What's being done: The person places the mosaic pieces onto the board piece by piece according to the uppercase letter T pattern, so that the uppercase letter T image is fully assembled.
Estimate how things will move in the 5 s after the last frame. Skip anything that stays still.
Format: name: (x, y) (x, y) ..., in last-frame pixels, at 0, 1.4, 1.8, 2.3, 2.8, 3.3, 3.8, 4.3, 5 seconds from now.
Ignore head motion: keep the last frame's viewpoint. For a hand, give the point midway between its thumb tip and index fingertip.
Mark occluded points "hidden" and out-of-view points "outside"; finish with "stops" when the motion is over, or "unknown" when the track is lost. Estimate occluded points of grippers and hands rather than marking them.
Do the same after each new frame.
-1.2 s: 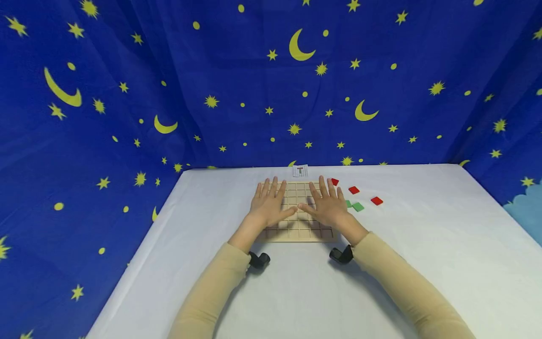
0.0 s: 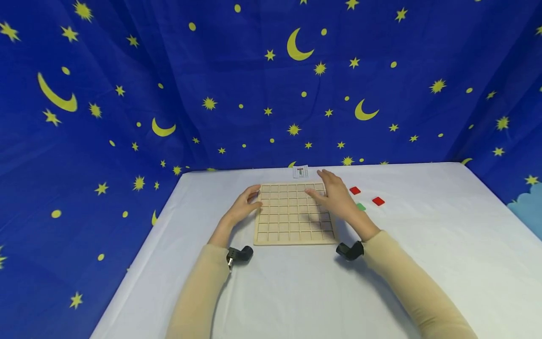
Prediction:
red square tile: (379, 201) (379, 201) (379, 201) (379, 200) (379, 197) (376, 183) (355, 175) (327, 174) (292, 178)
right hand: (311, 180) (381, 183) (381, 192) (378, 197) (378, 196) (375, 181) (353, 172) (325, 172) (290, 177)

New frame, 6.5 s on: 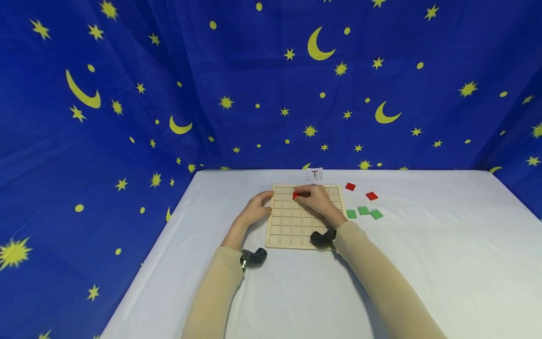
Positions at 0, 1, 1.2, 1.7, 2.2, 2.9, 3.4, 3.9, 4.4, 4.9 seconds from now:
red square tile: (372, 196) (372, 196) (372, 196) (372, 196) (372, 196) (372, 196) (372, 196) (373, 196) (374, 188) (362, 182)
right hand: (292, 194) (298, 181) (301, 179) (323, 177) (361, 179) (375, 189) (373, 195) (373, 195) (376, 188) (363, 181)

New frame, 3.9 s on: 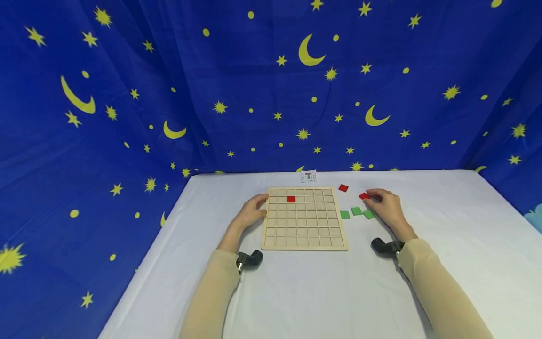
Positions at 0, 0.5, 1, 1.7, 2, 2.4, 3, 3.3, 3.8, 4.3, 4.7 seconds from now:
red square tile: (365, 196) (366, 189) (354, 183) (320, 181) (308, 184) (300, 187) (301, 196) stops
right hand: (365, 195) (368, 188) (355, 181) (320, 179) (308, 182) (301, 187) (300, 195) (300, 197) (299, 193) (305, 181) (334, 179)

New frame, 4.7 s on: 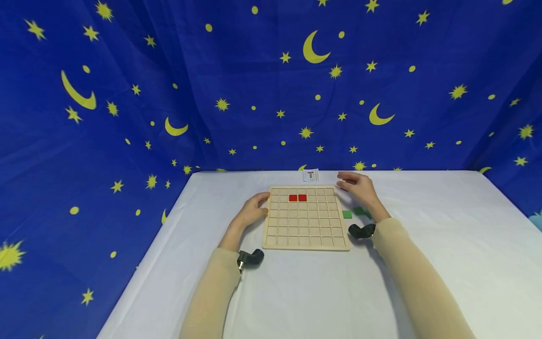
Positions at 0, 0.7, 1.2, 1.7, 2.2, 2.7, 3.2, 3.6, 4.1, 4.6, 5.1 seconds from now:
red square tile: (346, 187) (346, 187) (346, 186) (349, 184) (342, 177) (325, 182) (314, 184) (312, 191) (312, 197) stops
right hand: (336, 178) (348, 185) (348, 186) (351, 182) (343, 177) (325, 181) (315, 184) (313, 191) stops

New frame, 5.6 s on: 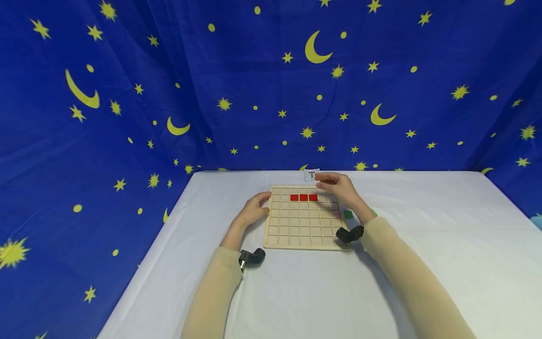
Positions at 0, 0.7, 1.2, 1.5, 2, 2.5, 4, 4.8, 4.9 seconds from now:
green square tile: (371, 213) (371, 213) (371, 213) (371, 213) (371, 213) (371, 213) (333, 187) (306, 192) (305, 193)
right hand: (315, 181) (354, 188) (371, 198) (369, 203) (369, 209) (371, 211) (334, 185) (306, 191) (306, 192)

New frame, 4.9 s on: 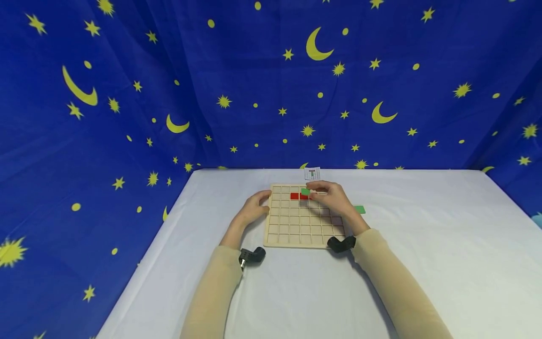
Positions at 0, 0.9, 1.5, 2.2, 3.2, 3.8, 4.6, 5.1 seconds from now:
green square tile: (305, 192) (304, 203) stops
green square tile: (360, 209) (360, 209) (360, 209) (360, 209) (360, 209) (360, 209) (361, 206) (362, 198)
right hand: (306, 190) (304, 201) (304, 200) (308, 189) (363, 200) (361, 207) (364, 204) (363, 196)

